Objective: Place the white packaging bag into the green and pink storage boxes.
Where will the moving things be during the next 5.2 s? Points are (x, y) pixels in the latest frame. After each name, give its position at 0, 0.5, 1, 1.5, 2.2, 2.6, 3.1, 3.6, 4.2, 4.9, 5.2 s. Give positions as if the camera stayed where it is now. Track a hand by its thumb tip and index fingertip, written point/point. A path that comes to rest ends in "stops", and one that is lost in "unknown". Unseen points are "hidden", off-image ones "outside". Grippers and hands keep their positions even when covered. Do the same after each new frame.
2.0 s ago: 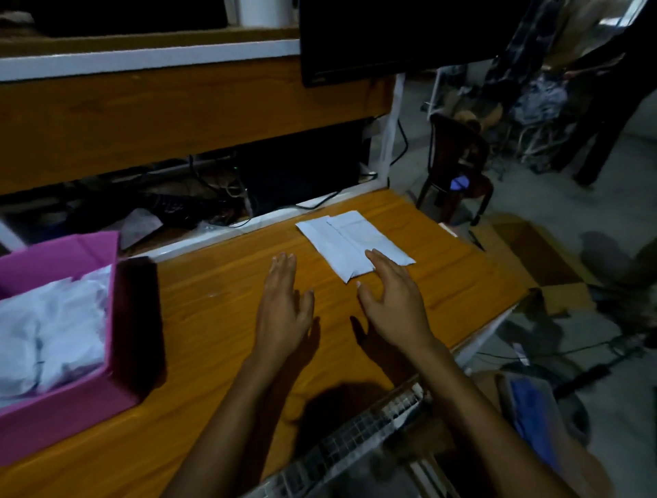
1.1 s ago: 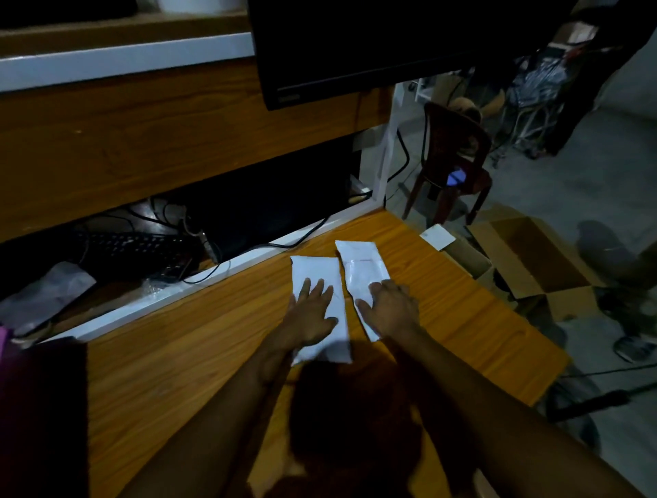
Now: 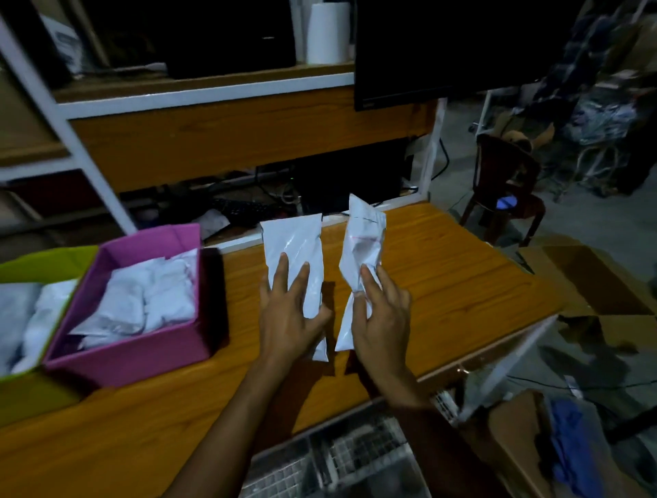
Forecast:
flat white packaging bag: (296, 285) (80, 321) (83, 279) (111, 296) (77, 303) stops
crumpled white packaging bag: (360, 269) (166, 286) (133, 250) (155, 278) (117, 285) stops
green storage box: (36, 331) (36, 331) (36, 331) (36, 331) (36, 331) (36, 331) (10, 339) outside outside outside outside
pink storage box: (135, 306) (135, 306) (135, 306) (135, 306) (135, 306) (135, 306) (163, 301) (53, 338) outside outside outside
left hand: (328, 305)/(306, 262) (131, 335)/(106, 289) (114, 277)/(109, 259) (134, 293)/(128, 268) (49, 280)/(43, 247) outside (19, 332)/(14, 361) outside outside outside outside
right hand: (359, 292)/(363, 265) (171, 312)/(178, 279) (134, 262)/(139, 242) (146, 291)/(156, 263) (52, 266)/(88, 223) (5, 216)/(19, 168) (125, 311)/(158, 270) outside/(42, 303) outside outside outside

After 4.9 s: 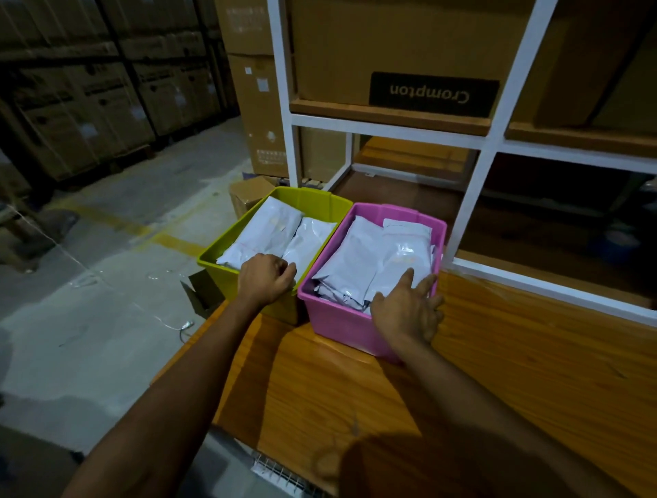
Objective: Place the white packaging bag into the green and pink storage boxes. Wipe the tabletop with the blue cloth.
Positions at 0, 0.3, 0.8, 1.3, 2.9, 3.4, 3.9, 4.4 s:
green storage box: (272, 252) (277, 252) (446, 345) hidden hidden hidden hidden hidden
pink storage box: (375, 277) (382, 282) (519, 358) hidden hidden hidden hidden hidden
left hand: (290, 263)/(272, 285) (314, 255)/(303, 259) outside unknown
right hand: (377, 291)/(414, 267) (387, 287)/(420, 259) outside unknown

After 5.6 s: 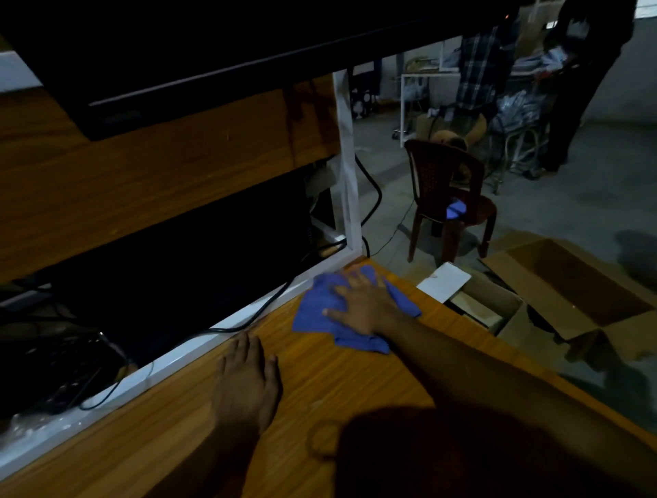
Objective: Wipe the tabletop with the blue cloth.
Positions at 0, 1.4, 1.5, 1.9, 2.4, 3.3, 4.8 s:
blue cloth: (352, 308) (301, 450) (380, 438) outside outside outside outside
left hand: (272, 355)/(253, 330) (201, 438)/(193, 400) (201, 472)/(192, 417) outside/(183, 471) outside outside outside
right hand: (323, 304)/(328, 280) (256, 459)/(282, 390) (336, 420)/(366, 374) outside outside outside outside

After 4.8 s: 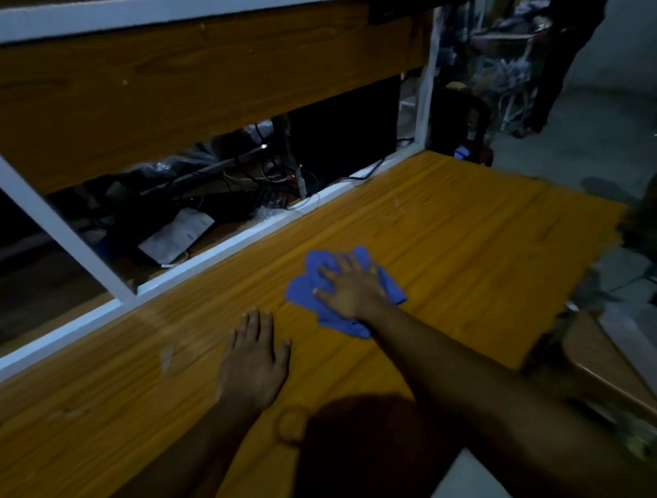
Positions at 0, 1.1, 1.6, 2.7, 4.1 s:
blue cloth: (344, 291) (364, 395) (288, 347) (193, 343) outside
left hand: (289, 335)/(268, 307) (228, 422)/(217, 374) (180, 333)/(159, 317) (104, 414)/(74, 399) outside
right hand: (317, 291)/(321, 263) (325, 385)/(351, 342) (258, 327)/(290, 298) (156, 354)/(157, 320) outside

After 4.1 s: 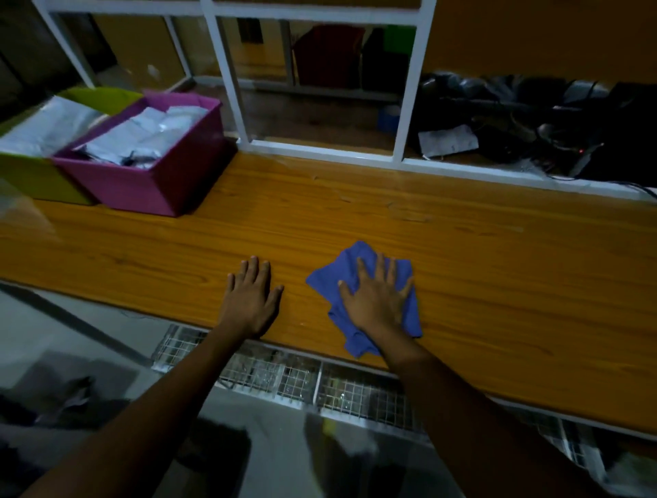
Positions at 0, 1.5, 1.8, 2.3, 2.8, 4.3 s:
blue cloth: (364, 296) (241, 188) (264, 189) (290, 233) (272, 312) (94, 266)
left hand: (281, 283)/(263, 260) (230, 203)/(219, 194) (231, 215)/(214, 208) (218, 272)/(188, 269) (190, 293)/(194, 292) (2, 251)/outside
right hand: (340, 283)/(360, 258) (216, 188)/(212, 177) (243, 186)/(240, 171) (268, 235)/(262, 212) (248, 330)/(225, 306) (53, 270)/(49, 249)

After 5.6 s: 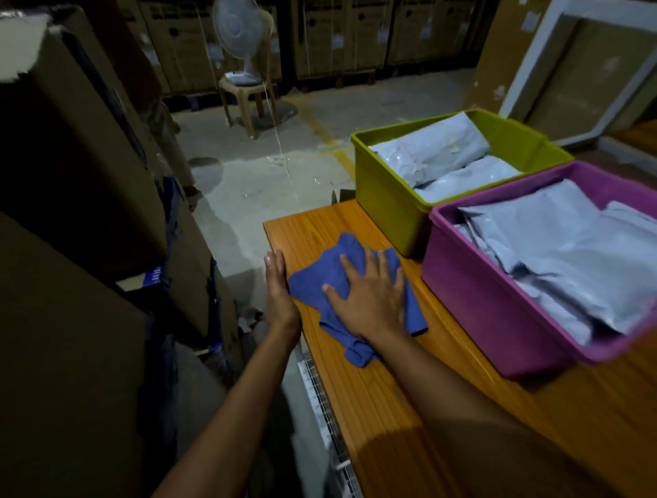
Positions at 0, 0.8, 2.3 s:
blue cloth: (356, 296) outside hidden
left hand: (267, 259)/(278, 251) outside unknown
right hand: (326, 283)/(346, 251) outside unknown

